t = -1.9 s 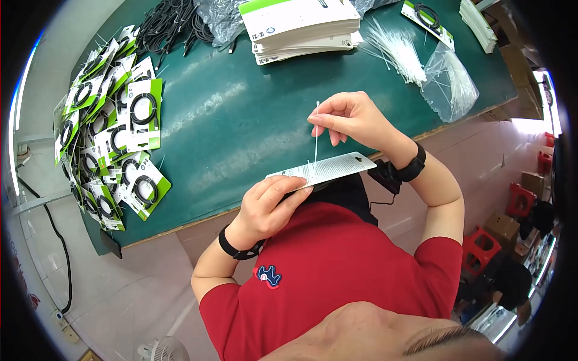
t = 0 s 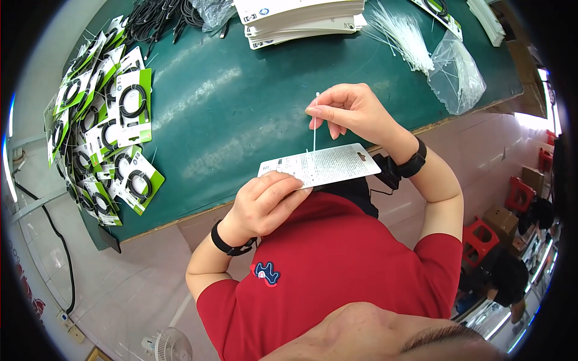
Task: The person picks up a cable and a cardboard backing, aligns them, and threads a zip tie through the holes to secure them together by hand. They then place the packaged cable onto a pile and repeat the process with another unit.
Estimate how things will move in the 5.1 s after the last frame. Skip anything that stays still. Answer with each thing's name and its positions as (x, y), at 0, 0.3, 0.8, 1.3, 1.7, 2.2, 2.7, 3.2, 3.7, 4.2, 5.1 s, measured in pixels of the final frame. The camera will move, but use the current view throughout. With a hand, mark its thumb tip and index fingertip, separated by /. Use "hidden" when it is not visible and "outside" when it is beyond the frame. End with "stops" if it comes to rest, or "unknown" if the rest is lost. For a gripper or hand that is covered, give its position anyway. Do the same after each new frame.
green and white cardboard backing card: (320, 167) (319, 167) (318, 160) (312, 149) (317, 157) (320, 160) (323, 157) (316, 153) (310, 139) (312, 148) (316, 140)
coiled black cable: hidden hidden hidden hidden hidden hidden hidden hidden (305, 148) (306, 157) (323, 157)
white zip tie: hidden (315, 127) (316, 122) (311, 114) (305, 128) (306, 132) (297, 129) (300, 143) (310, 148) (306, 158) (325, 173)
left hand: (292, 194)/(303, 190) (291, 193)/(304, 189) (292, 189)/(303, 181) (284, 177)/(296, 170) (284, 182)/(296, 175) (288, 180)/(296, 175) (288, 176)/(296, 173) (290, 174)/(300, 169) (292, 154)/(298, 147) (295, 160)/(301, 154) (295, 174)/(303, 162)

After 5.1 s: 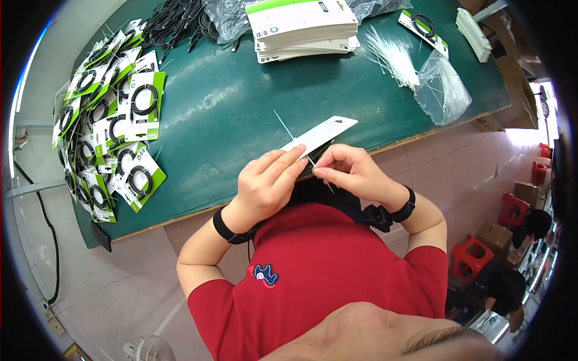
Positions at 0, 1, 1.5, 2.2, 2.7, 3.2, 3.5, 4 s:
green and white cardboard backing card: (312, 140) (307, 175) (305, 174) (308, 168) (308, 167) (308, 168) (307, 167) (331, 153)
coiled black cable: (318, 155) (306, 173) (304, 173) (307, 169) (307, 168) (306, 169) (306, 169) (314, 164)
white zip tie: (319, 171) (303, 150) (299, 145) (303, 148) (301, 147) (297, 150) (297, 148) (296, 139)
left hand: (292, 170)/(300, 158) (290, 162)/(291, 153) (289, 161)/(291, 153) (291, 157)/(293, 149) (291, 157)/(293, 146) (289, 156)/(292, 147) (288, 158)/(290, 147) (287, 154)/(290, 138)
right hand: (317, 175)/(317, 173) (311, 157)/(310, 154) (306, 153)/(306, 148) (308, 150)/(311, 148) (307, 152)/(309, 149) (305, 156)/(306, 152) (323, 143)/(322, 132) (330, 145)/(314, 122)

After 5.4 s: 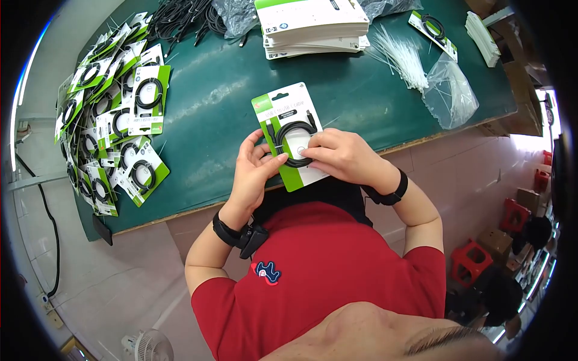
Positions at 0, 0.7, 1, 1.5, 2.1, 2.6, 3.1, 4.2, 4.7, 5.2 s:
green and white cardboard backing card: (292, 136) (292, 138) (292, 138) (293, 139) (292, 138) (294, 134) (297, 141) (317, 209) (327, 203) (322, 212)
coiled black cable: (295, 143) (294, 144) (294, 144) (294, 146) (293, 144) (294, 145) (298, 157) hidden hidden hidden
white zip tie: (278, 147) hidden hidden hidden hidden hidden (273, 160) (303, 188) (310, 178) (313, 180)
white zip tie: hidden hidden hidden hidden hidden hidden hidden (360, 89) (326, 141) (324, 143)
left hand: (283, 155)/(262, 130) (294, 168)/(288, 160) (294, 168)/(287, 160) (294, 170)/(288, 161) (293, 169)/(288, 161) (287, 164)/(287, 149) (292, 176)/(296, 158) (303, 189)/(308, 180) (311, 192)/(317, 179) (316, 200)/(321, 186)
right hand: (318, 163)/(307, 152) (316, 162)/(312, 154) (318, 161)/(310, 152) (297, 136)/(291, 124) (311, 165)/(307, 158) (315, 175)/(313, 166) (398, 76)/(395, 74) (366, 89)/(365, 84) (328, 125)/(326, 124) (322, 146)/(316, 149)

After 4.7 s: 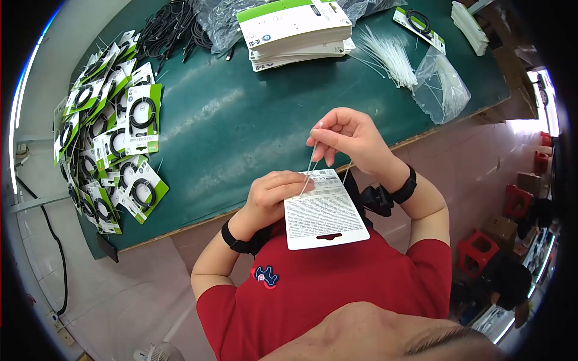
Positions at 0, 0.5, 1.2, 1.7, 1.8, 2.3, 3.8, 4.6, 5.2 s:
green and white cardboard backing card: (322, 210) (318, 219) (302, 225) (310, 226) (311, 226) (313, 225) (282, 136) (270, 120) (329, 166)
coiled black cable: hidden hidden hidden hidden hidden hidden (291, 156) (279, 139) hidden
white zip tie: (303, 187) (307, 189) (292, 189) (299, 208) (300, 208) (302, 208) hidden hidden (283, 130)
white zip tie: (315, 150) (313, 152) (324, 140) (316, 146) (316, 146) (315, 146) hidden (295, 169) hidden
left hand: (306, 200)/(310, 187) (311, 208)/(314, 194) (302, 212)/(304, 196) (300, 210)/(305, 198) (300, 209)/(306, 198) (301, 210)/(305, 197) (288, 172)/(283, 157) (275, 155)/(268, 141) (286, 170)/(284, 159)
right hand: (316, 134)/(314, 134) (312, 155)/(306, 158) (323, 132)/(325, 138) (313, 144)/(316, 148) (312, 146)/(316, 149) (312, 147)/(316, 150) (315, 122)/(315, 122) (310, 194)/(312, 190) (323, 153)/(295, 149)

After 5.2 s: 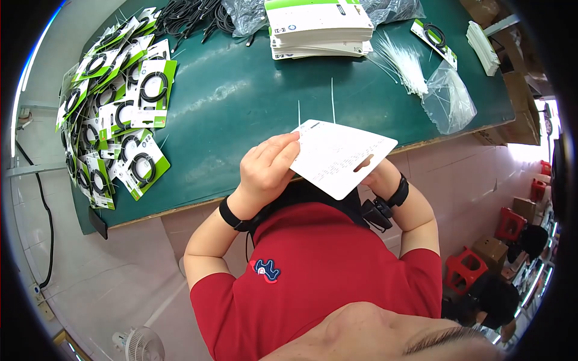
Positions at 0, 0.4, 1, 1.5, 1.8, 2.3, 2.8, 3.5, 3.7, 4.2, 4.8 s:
green and white cardboard backing card: (340, 156) (338, 157) (285, 114) (278, 115) (277, 115) (277, 116) (277, 119) (278, 110) (285, 111) (294, 112) (274, 115)
coiled black cable: hidden hidden (292, 125) (285, 122) (284, 123) (284, 123) (283, 124) (277, 119) (283, 120) (290, 121) (276, 128)
white zip tie: (299, 116) (299, 118) (270, 128) (265, 127) (266, 128) (265, 129) (265, 130) (256, 126) (259, 127) (265, 126) (256, 132)
white zip tie: hidden hidden (308, 142) (305, 138) (302, 136) (302, 136) (298, 139) (291, 138) (293, 140) (300, 142) (290, 148)
left hand: (296, 156)/(297, 143) (293, 155)/(295, 144) (286, 136)/(284, 127) (279, 129)/(284, 127) (279, 129)/(285, 129) (279, 129)/(285, 127) (280, 129)/(285, 129) (268, 126)/(278, 122) (270, 130)/(281, 126) (274, 129)/(285, 122) (271, 142)/(273, 127)
right hand: (335, 143)/(306, 137) (331, 136)/(304, 135) (313, 157)/(308, 158) (311, 146)/(307, 141) (307, 141)/(305, 136) (306, 143)/(306, 138) (303, 145)/(304, 142) (317, 139)/(315, 124) (310, 148)/(309, 136) (315, 153)/(312, 136) (314, 154)/(315, 145)

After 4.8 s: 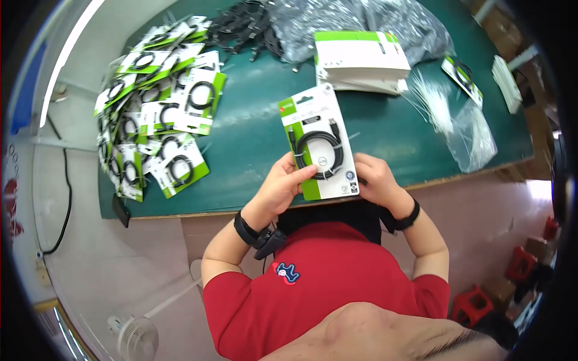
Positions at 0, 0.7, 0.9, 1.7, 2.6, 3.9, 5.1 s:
green and white cardboard backing card: (319, 143) (101, 91) (102, 95) hidden hidden hidden hidden
coiled black cable: (319, 154) (101, 90) (102, 95) hidden hidden hidden hidden
bunch of coiled black cables: (269, 38) (269, 38) (269, 38) (263, 38) (274, 63) (280, 74) (280, 74)
coiled black cable: hidden hidden hidden hidden hidden (294, 107) (285, 89)
left hand: (312, 166)/(315, 153) (113, 90)/(119, 89) (158, 82)/(161, 80) (262, 60)/(253, 42) (259, 96)/(267, 90) (298, 135)/(299, 112) (337, 135)/(341, 116)
right hand: (347, 181)/(349, 173) (373, 158)/(376, 157) (371, 159)/(374, 158) (372, 155)/(375, 154) (372, 153)/(375, 153) (371, 128)/(361, 135) (383, 125)/(357, 117)

